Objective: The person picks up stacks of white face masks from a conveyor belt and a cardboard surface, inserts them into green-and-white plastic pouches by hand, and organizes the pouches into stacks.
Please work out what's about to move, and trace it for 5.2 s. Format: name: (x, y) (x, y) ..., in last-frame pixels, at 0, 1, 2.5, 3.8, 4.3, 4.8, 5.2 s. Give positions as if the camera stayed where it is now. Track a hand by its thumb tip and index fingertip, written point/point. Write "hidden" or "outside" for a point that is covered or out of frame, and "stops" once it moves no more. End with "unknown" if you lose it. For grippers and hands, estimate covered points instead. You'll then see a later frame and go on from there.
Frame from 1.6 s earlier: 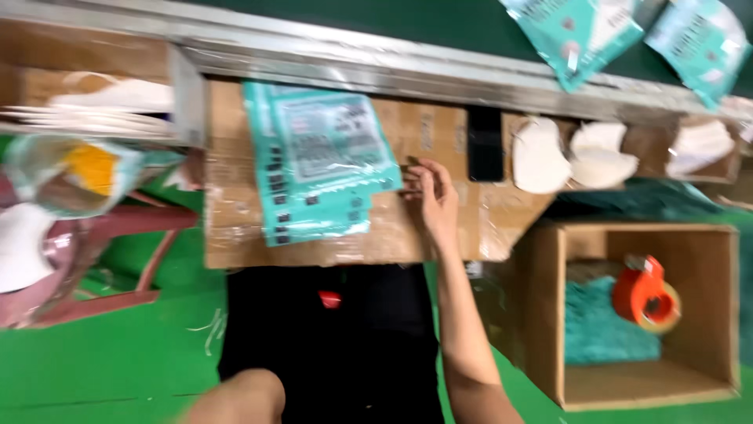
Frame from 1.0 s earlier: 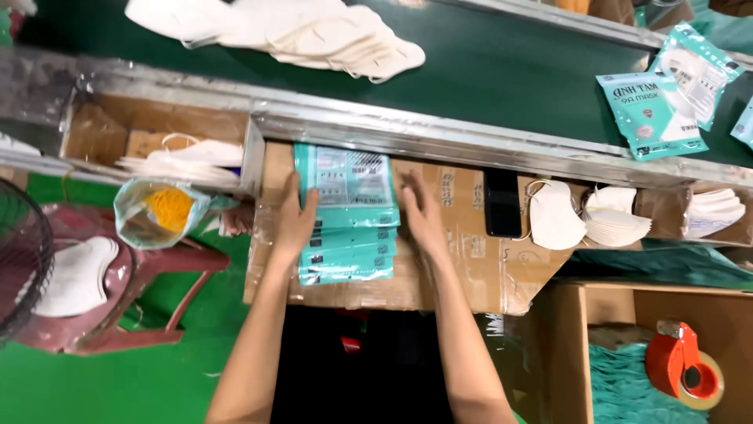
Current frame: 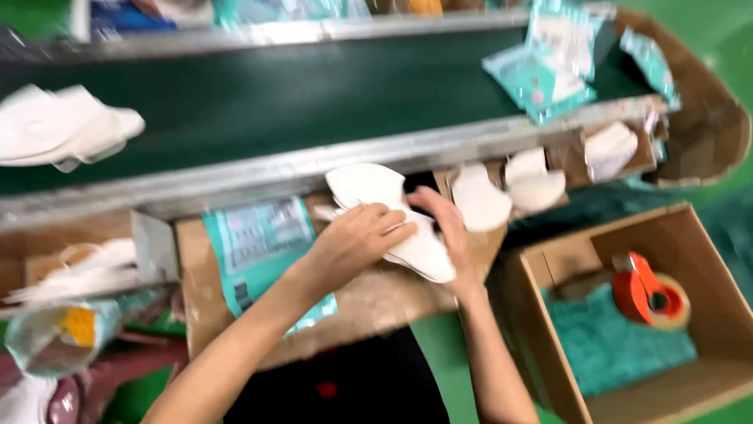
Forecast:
stack of white face masks: (388, 218) (412, 245) (363, 234) (321, 224) (316, 279) (311, 342) (346, 323)
green-and-white plastic pouch: (261, 239) (261, 239) (237, 224) (298, 212) (372, 280) (336, 320) (342, 310)
left hand: (382, 236)/(406, 214) (393, 271)/(370, 210) (266, 251)/(269, 245) (331, 271)/(319, 249) unknown
right hand: (410, 240)/(422, 204) (407, 272)/(462, 200) (378, 221)/(373, 209) (350, 270)/(345, 259) (348, 292)/(353, 273) (377, 268)/(379, 263) (366, 281)/(368, 277)

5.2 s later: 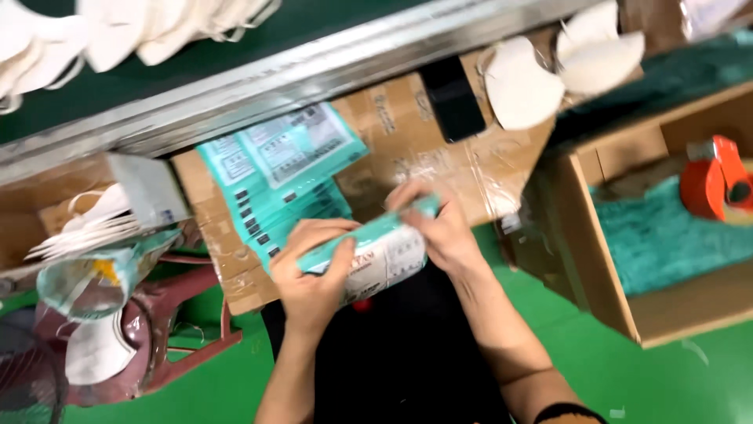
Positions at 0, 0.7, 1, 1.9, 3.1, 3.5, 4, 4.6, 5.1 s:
stack of white face masks: (177, 21) (274, 37) (442, 154) (432, 165) (377, 197) (352, 200) (360, 183) (375, 258) (375, 284)
green-and-white plastic pouch: (371, 253) outside stops
green-and-white plastic pouch: (300, 147) (300, 147) (300, 147) (300, 147) (331, 127) (286, 150) (369, 173) (380, 233) (382, 258)
left hand: (347, 238)/(343, 231) (284, 52)/(289, 29) (410, 168)/(413, 113) (358, 186)/(355, 163) (349, 218)/(335, 209) (335, 204)/(318, 190) (397, 260)/(397, 247) (327, 240)/(321, 225) (340, 243)/(335, 235)
right hand: (396, 222)/(398, 217) (412, 143)/(419, 106) (443, 172)/(461, 123) (454, 167)/(454, 148) (392, 180)/(395, 171) (378, 197)/(377, 173) (405, 203)/(404, 192) (439, 196)/(437, 190) (418, 202)/(420, 206)

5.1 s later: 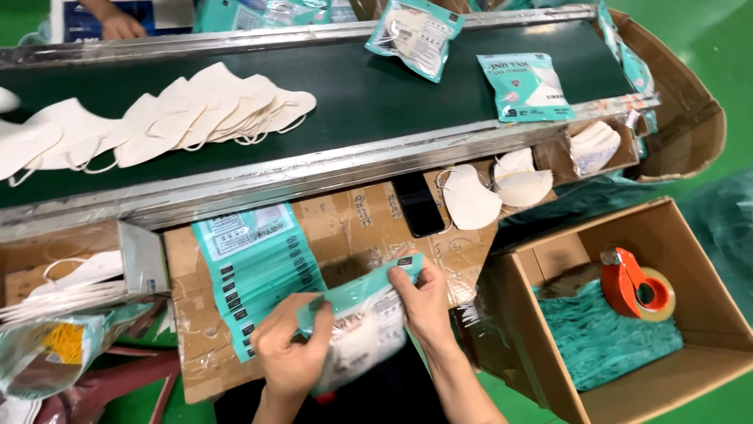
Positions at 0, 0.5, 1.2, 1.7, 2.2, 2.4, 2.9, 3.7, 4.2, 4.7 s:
stack of white face masks: (218, 112) (188, 100) (406, 238) (389, 257) (400, 246) (395, 239) (298, 246) (345, 268) (339, 233) (344, 259)
green-and-white plastic pouch: (356, 324) (403, 102) stops
green-and-white plastic pouch: hidden hidden (226, 233) (226, 233) (226, 233) (226, 233) (220, 231) (301, 218) (320, 216) (352, 282)
left hand: (324, 305)/(320, 296) (270, 140)/(196, 84) (395, 265)/(394, 211) (395, 283)/(360, 218) (385, 273)/(359, 231) (303, 260)/(304, 242) (260, 241)/(259, 234) (297, 271)/(275, 255) (356, 282)/(350, 268) (345, 293)/(338, 277)
right hand: (389, 270)/(391, 274) (397, 141)/(413, 120) (417, 243)/(418, 220) (389, 278)/(405, 221) (417, 251)/(414, 235) (416, 239)/(415, 230) (327, 226)/(327, 212) (356, 247)/(361, 233) (366, 264)/(359, 255) (379, 284)/(383, 259)

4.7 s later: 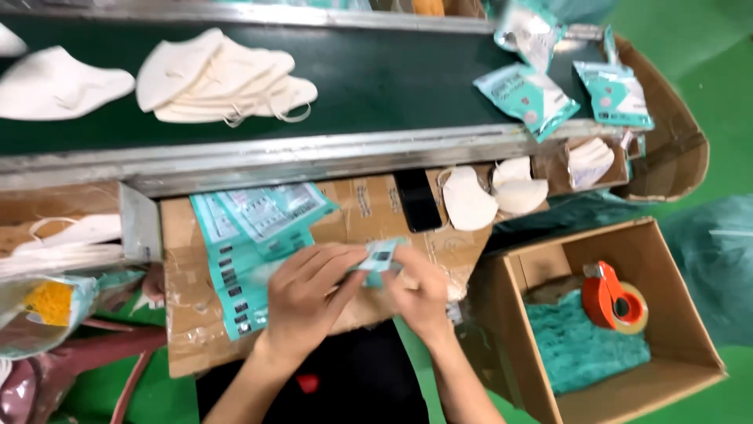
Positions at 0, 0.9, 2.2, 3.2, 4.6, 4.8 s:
stack of white face masks: (358, 242) (372, 303) hidden hidden hidden hidden
stack of white face masks: (224, 80) (224, 80) (400, 246) (393, 244) (362, 252) (363, 268)
green-and-white plastic pouch: (367, 261) (377, 290) (544, 108) stops
green-and-white plastic pouch: (277, 214) (277, 214) (277, 214) (277, 214) (324, 205) (334, 215)
left hand: (361, 270)/(358, 253) (362, 278)/(356, 270) (387, 280)/(358, 211) (389, 262)/(370, 218) (341, 277)/(345, 265) (329, 261)/(314, 241)
right hand: (387, 270)/(395, 246) (388, 263)/(391, 260) (390, 267)/(418, 214) (395, 261)/(417, 224) (372, 247)/(376, 240) (380, 253)/(386, 242)

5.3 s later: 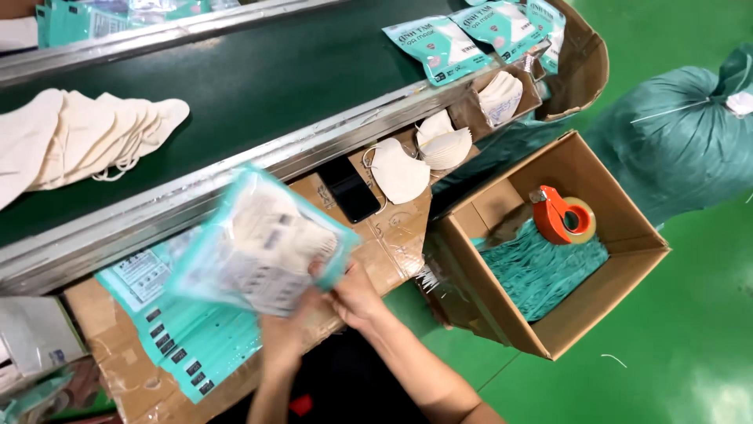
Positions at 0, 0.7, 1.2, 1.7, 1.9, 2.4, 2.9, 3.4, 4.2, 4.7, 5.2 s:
stack of white face masks: (277, 241) (287, 299) (321, 327) (310, 293) hidden hidden hidden hidden hidden hidden hidden
green-and-white plastic pouch: (264, 245) (278, 289) (312, 317) (307, 281) (314, 108) (407, 44) stops
rounded cardboard-lined collection sack: (571, 65) (571, 65) (571, 65) (571, 65) (571, 65) (571, 65) (571, 65) (590, 38) (589, 57) (580, 90) (559, 81)
left hand: (308, 289)/(295, 273) (237, 311)/(229, 294) (277, 311)/(272, 301) (272, 287)/(253, 267) (263, 286)/(221, 250) (383, 215)/(381, 175) (433, 120)/(443, 65) (442, 125)/(445, 67) (442, 122)/(448, 62) (436, 125)/(441, 70) (428, 126)/(431, 73)
right hand: (311, 269)/(301, 260) (335, 262)/(340, 240) (346, 264)/(348, 265) (327, 248)/(339, 237) (322, 140)/(333, 120) (466, 194)/(470, 183) (549, 139)/(555, 140) (561, 109)/(563, 115) (598, 120)/(595, 117) (591, 131)/(591, 133) (513, 146)/(513, 136)

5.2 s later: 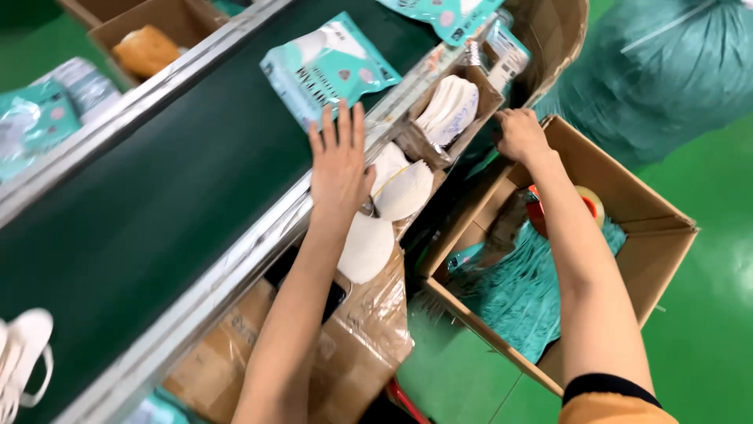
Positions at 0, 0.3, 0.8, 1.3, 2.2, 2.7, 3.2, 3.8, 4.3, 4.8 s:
stack of white face masks: (21, 359) (21, 359) outside (319, 390) (318, 365) (311, 334) (265, 327) outside (241, 420) (203, 403)
rounded cardboard-lined collection sack: (541, 53) (521, 156) stops
left hand: (374, 167)/(355, 103) (326, 185)/(297, 139) outside outside outside/(226, 403) outside outside outside outside outside
right hand: (497, 133)/(496, 118) (478, 166)/(473, 142) (383, 350)/(362, 339) outside outside/(288, 350) (310, 367)/(303, 344) (252, 366)/(243, 345) outside outside outside

